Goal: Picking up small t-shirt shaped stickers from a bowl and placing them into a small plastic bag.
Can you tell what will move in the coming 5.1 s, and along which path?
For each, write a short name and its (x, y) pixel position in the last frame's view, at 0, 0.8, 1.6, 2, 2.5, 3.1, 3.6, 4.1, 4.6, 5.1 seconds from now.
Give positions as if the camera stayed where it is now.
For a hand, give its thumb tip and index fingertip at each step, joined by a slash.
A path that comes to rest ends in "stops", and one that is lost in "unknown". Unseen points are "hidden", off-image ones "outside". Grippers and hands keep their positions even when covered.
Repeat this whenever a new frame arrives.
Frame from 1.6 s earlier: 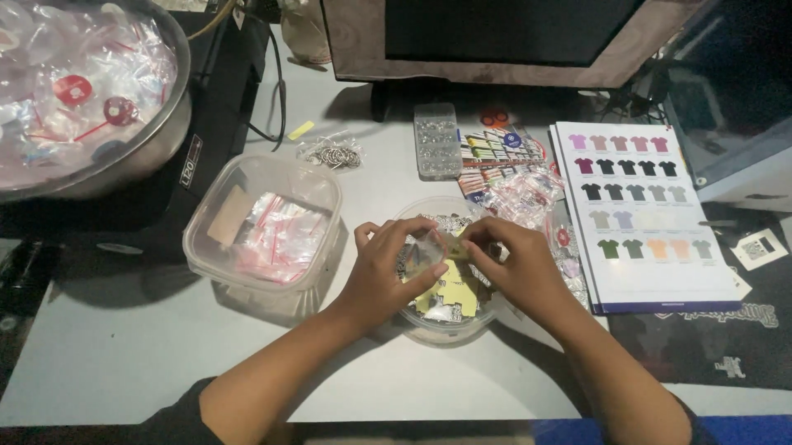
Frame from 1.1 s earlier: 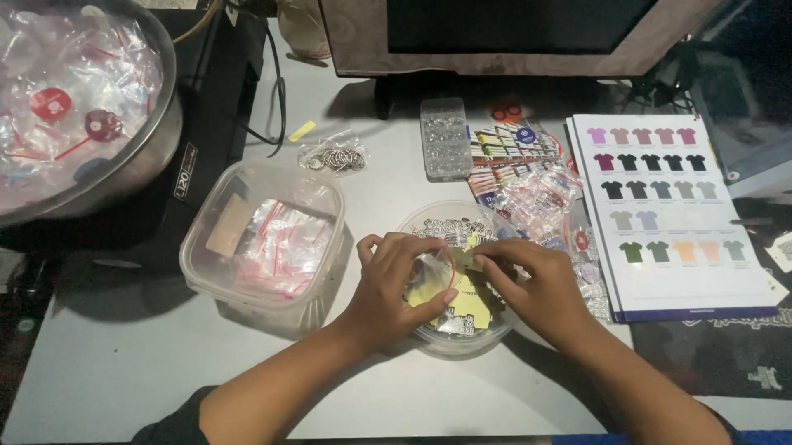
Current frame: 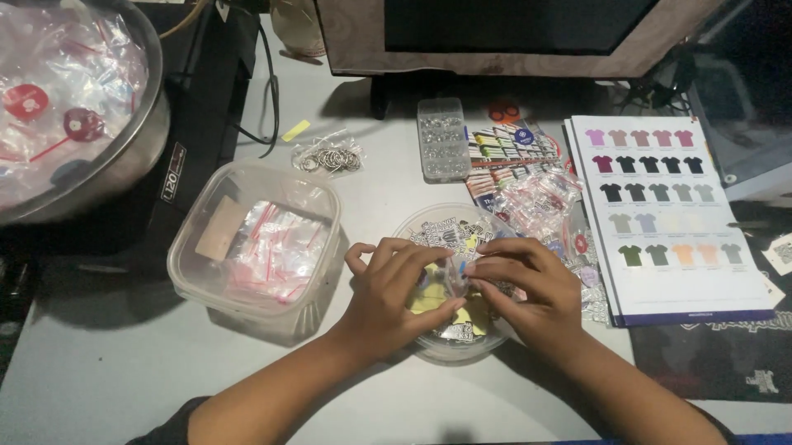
small clear zip bag with red seal: (438, 284) (420, 270) (422, 270) stops
left hand: (462, 300)/(450, 251) (444, 285)/(433, 236) (448, 289)/(432, 242) (446, 288)/(429, 242) (444, 289)/(429, 244) (447, 291)/(432, 243) stops
right hand: (475, 277)/(475, 271) (451, 305)/(453, 266) (464, 268)/(470, 253) (486, 259)/(482, 247) (489, 232)/(484, 225) (465, 274)/(469, 252) (468, 294)/(461, 271) (456, 306)/(453, 253) (456, 322)/(455, 289) (459, 309)/(454, 299)

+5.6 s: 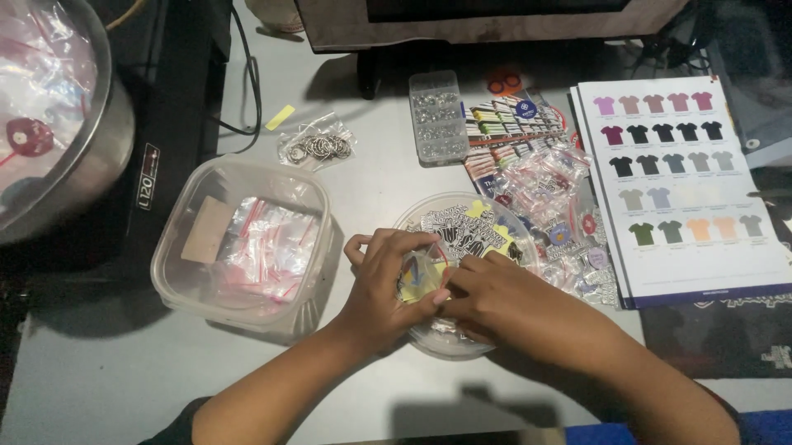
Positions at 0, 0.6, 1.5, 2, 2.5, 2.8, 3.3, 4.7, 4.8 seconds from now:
small orange sticker: hidden hidden (470, 243) (472, 252) (473, 259) (474, 269) (458, 272) hidden hidden
right hand: (452, 323)/(447, 320) (441, 322)/(448, 317) (484, 241)/(467, 225) (476, 251)/(469, 218) (475, 253)/(467, 241) (473, 262)/(463, 250) (468, 267)/(461, 255) (481, 263)/(475, 231) (474, 267)/(473, 249)

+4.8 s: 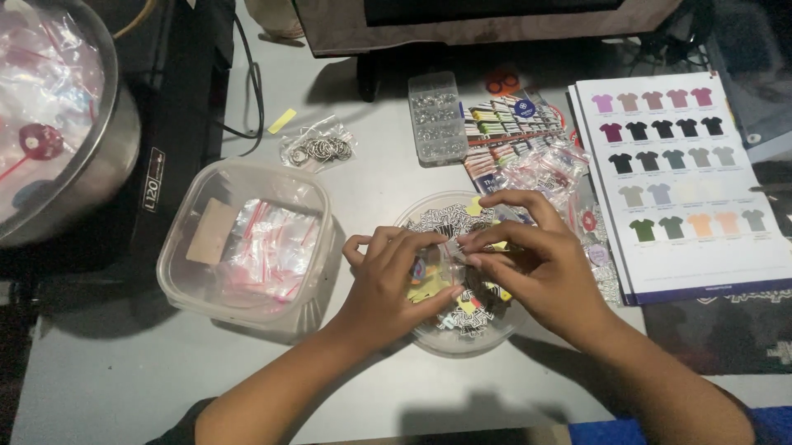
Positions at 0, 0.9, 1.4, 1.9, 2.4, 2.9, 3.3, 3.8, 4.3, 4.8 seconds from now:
small clear zip bag with red seal: (437, 273) (437, 271) (430, 270) (427, 273) (456, 249) (444, 249) (428, 266) (410, 250) stops
left hand: (456, 287)/(443, 238) (456, 289)/(442, 237) (455, 288)/(441, 235) (459, 292)/(438, 237) (444, 272)/(437, 238) (441, 274)/(430, 217) (452, 288)/(433, 228) (437, 264)/(413, 222) (439, 264)/(423, 226) (441, 266)/(415, 218)
right hand: (472, 263)/(471, 246) (472, 252)/(475, 245) (465, 267)/(454, 260) (455, 283)/(457, 261) (497, 225)/(488, 230) (474, 244)/(475, 239) (454, 287)/(445, 270) (441, 311)/(438, 305) (444, 307)/(435, 300) (434, 305)/(429, 304)

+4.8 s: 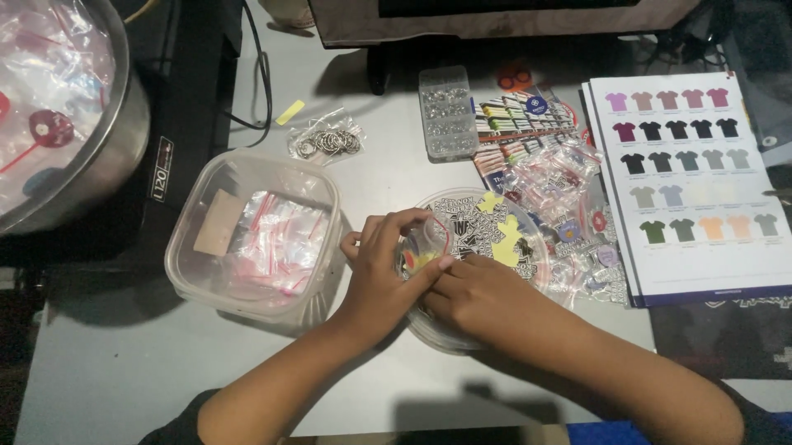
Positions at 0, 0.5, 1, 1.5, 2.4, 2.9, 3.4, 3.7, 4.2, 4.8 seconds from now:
small clear zip bag with red seal: (422, 247) (421, 246) (436, 260) (444, 268) (444, 269) (440, 269) (441, 265) (460, 259) (470, 255) (461, 256)
small green sticker: hidden hidden (485, 239) (474, 258) hidden hidden hidden hidden hidden hidden
left hand: (453, 263)/(427, 215) (451, 263)/(424, 215) (461, 280)/(442, 227) (463, 284)/(450, 238) (467, 287)/(453, 236) (467, 289)/(450, 234) (467, 289)/(449, 234) (446, 271)/(459, 239) (450, 264)/(446, 236) (450, 281)/(448, 233)
right hand: (443, 302)/(438, 301) (451, 303)/(448, 292) (495, 239)/(487, 221) (480, 264)/(484, 248) (479, 255)/(470, 250) (485, 268)/(470, 255) (497, 256)/(477, 241) (488, 250)/(486, 244) (496, 236)/(498, 250) (502, 245)/(488, 237)

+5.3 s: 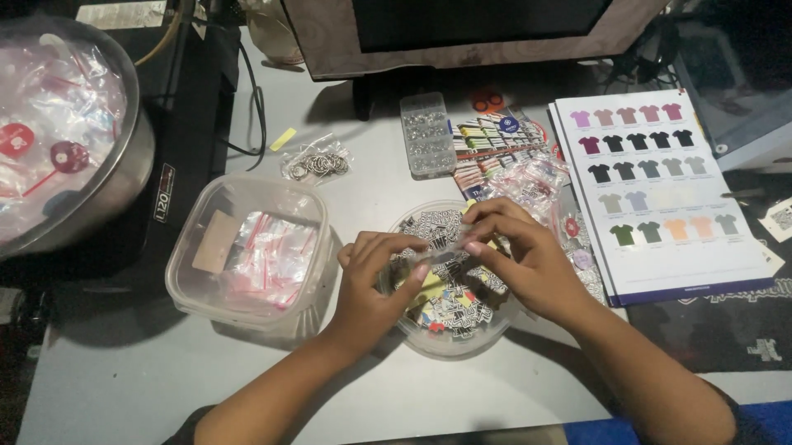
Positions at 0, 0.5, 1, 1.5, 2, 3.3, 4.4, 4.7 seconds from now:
small clear zip bag with red seal: (443, 255) (452, 259) (422, 271) (406, 260) (414, 268) (423, 280) (438, 286) (427, 273)
left hand: (426, 268)/(426, 252) (432, 274)/(426, 250) (446, 288)/(432, 230) (434, 274)/(417, 242) (442, 287)/(424, 250) (447, 300)/(433, 255) (442, 280)/(437, 274) (432, 274)/(423, 253)
right hand: (464, 252)/(461, 246) (469, 242)/(470, 250) (452, 277)/(436, 270) (437, 306)/(435, 292) (438, 311)/(444, 302) (461, 258)/(457, 243) (444, 282)/(446, 264) (451, 273)/(452, 266)

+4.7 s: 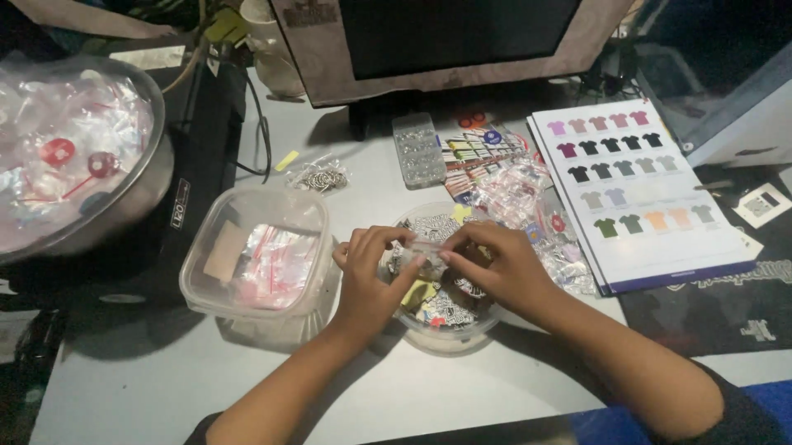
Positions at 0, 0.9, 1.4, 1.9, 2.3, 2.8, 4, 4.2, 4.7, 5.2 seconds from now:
small clear zip bag with red seal: (422, 257) (419, 262) (414, 262) (416, 271) (420, 271) (421, 273) (428, 277) (427, 275) (493, 194) (524, 181)
left hand: (426, 256)/(416, 238) (437, 277)/(425, 243) (421, 267)/(425, 241) (437, 289)/(424, 241) (444, 279)/(436, 249) (444, 279)/(435, 254) (455, 292)/(437, 257) (450, 290)/(438, 251) (428, 267)/(431, 247) (425, 275)/(430, 257)
right hand: (444, 256)/(444, 250) (448, 275)/(445, 269) (458, 295)/(453, 286) (453, 287)/(458, 280) (453, 301)/(448, 288) (451, 293)/(455, 287) (457, 258)/(450, 251) (445, 285)/(439, 270) (518, 194)/(519, 170) (555, 168)/(543, 155)

